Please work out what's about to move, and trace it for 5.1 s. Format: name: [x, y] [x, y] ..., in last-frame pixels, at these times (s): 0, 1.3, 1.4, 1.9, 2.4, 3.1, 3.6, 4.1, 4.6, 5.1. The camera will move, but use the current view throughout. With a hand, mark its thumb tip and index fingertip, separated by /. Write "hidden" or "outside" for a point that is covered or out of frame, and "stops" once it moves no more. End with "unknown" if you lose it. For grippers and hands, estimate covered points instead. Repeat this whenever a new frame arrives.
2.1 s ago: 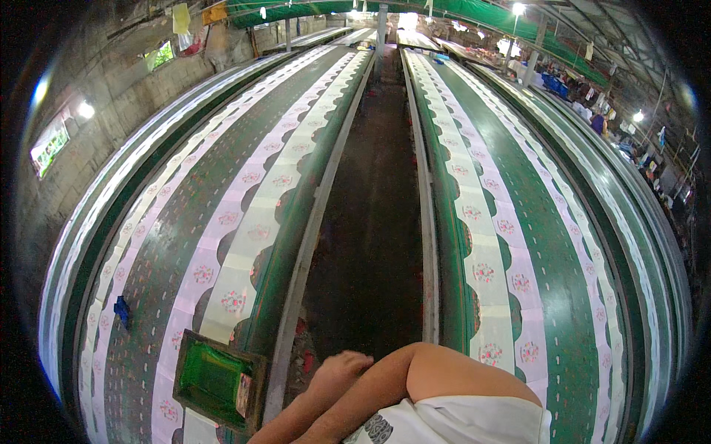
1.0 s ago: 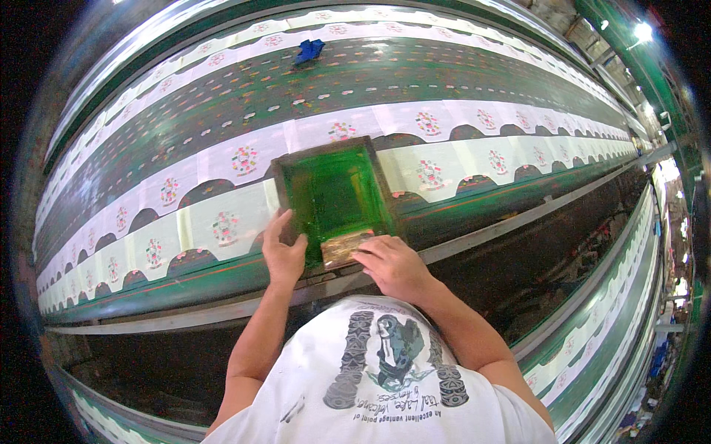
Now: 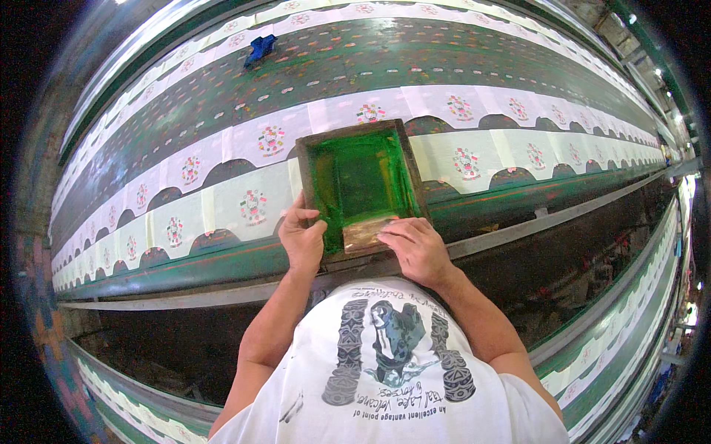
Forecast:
wooden printing screen with green ink: [361, 191] [362, 190] [362, 190] [358, 191] [360, 187] [405, 173] [472, 172] [461, 174] stops
small wooden squeegee: [370, 235] [373, 211] [365, 189] [359, 204] [368, 237] [391, 225] [432, 223] [431, 228] [444, 235] [429, 172]
left hand: [321, 222]/[316, 214] [324, 224]/[316, 224] [324, 225]/[315, 225] [322, 228]/[316, 228] [322, 219]/[317, 211] [360, 212]/[358, 205] [426, 203]/[422, 197] [425, 208]/[421, 204] [429, 208]/[426, 206] [431, 208]/[427, 207]
right hand: [396, 248]/[381, 235] [384, 219]/[364, 205] [377, 196]/[358, 183] [375, 205]/[353, 196] [373, 263]/[361, 239] [433, 245]/[423, 231] [499, 224]/[491, 212] [496, 222]/[486, 208] [498, 222]/[483, 208] [477, 163]/[463, 151]

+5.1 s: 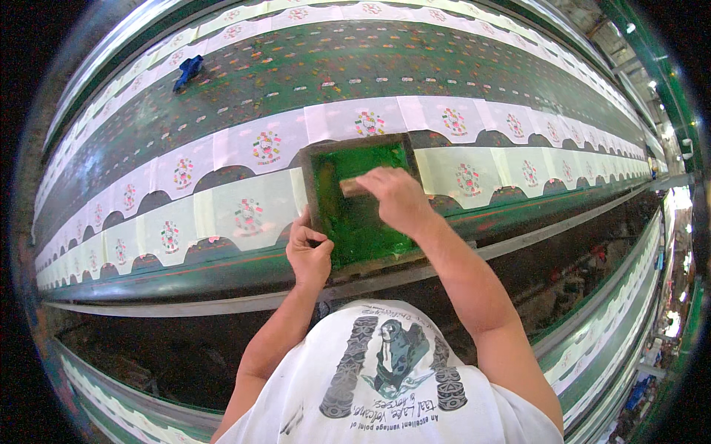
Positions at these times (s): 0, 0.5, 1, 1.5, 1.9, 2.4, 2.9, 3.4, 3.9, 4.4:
wooden printing screen with green ink: [364, 203] [365, 204] [366, 201] [433, 187] [466, 189] stops
small wooden squeegee: [366, 185] [372, 211] [367, 244] [406, 234] [406, 234] [414, 235] [436, 233] [441, 205] [440, 172] [451, 230]
left hand: [328, 241]/[320, 242] [330, 240]/[324, 241] [324, 237]/[323, 231] [392, 221]/[393, 219] [424, 218]/[421, 214] [426, 218]/[424, 217] [427, 218]/[425, 218] [431, 220]/[430, 220] [433, 220]/[433, 221] [433, 215]/[431, 209]
right hand: [379, 193]/[362, 180] [383, 218]/[362, 207] [382, 274]/[373, 252] [477, 244]/[480, 226] [507, 240]/[510, 225] [490, 244]/[483, 231] [495, 234]/[482, 222] [486, 209]/[475, 197] [477, 177]/[463, 166] [484, 240]/[473, 227]

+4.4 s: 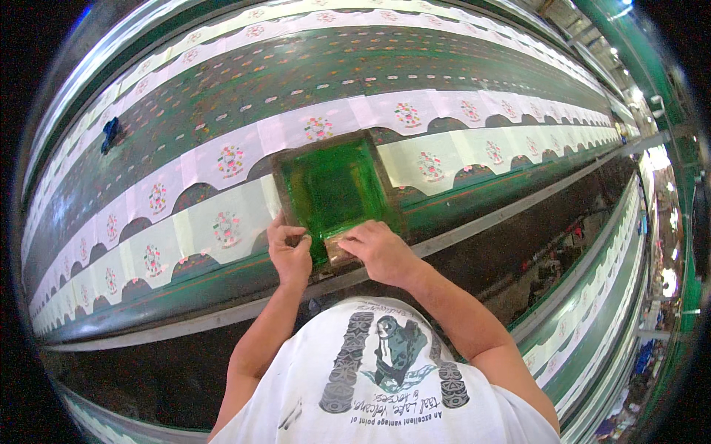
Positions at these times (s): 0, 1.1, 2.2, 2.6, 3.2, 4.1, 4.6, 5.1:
wooden printing screen with green ink: [336, 200] [408, 178] [398, 180] [406, 179] [407, 183] [399, 171] [398, 170] [392, 170]
small wooden squeegee: [350, 244] [442, 212] [445, 205] [450, 201] [430, 162] [458, 207] [466, 208] [466, 208]
left hand: [306, 236]/[300, 231] [393, 208]/[392, 202] [392, 210]/[389, 208] [396, 209]/[392, 208] [390, 205]/[384, 189] [377, 195]/[371, 178] stops
right hand: [361, 256]/[343, 244] [474, 220]/[474, 203] [450, 214]/[439, 205] [454, 210]/[441, 199] [434, 168]/[418, 161] [453, 236]/[451, 223] [484, 221]/[483, 212] [575, 229]/[568, 226]

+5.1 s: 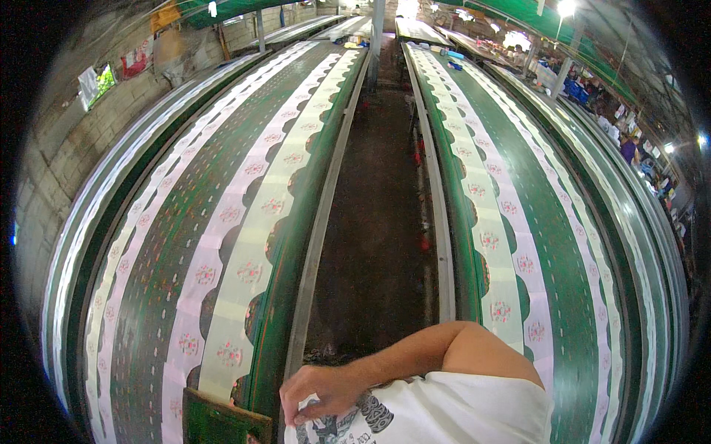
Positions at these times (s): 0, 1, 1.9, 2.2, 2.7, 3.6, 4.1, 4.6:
wooden printing screen with green ink: [226, 432] [233, 433] [239, 360] stops
small wooden squeegee: outside outside [265, 372] [261, 369] [267, 364] [234, 357] [251, 370] [257, 350]
left hand: outside outside [262, 394]/[254, 395] [261, 398]/[256, 402] [260, 394]/[256, 398] [261, 391]/[258, 393] [237, 400]/[227, 400] [309, 286]/[294, 276]
right hand: [298, 421]/[293, 420] [292, 370]/[296, 373] [293, 362]/[274, 365] [279, 364]/[264, 370] [283, 358]/[266, 367] [244, 346]/[233, 357] [274, 358]/[262, 358] [440, 97]/[442, 110]

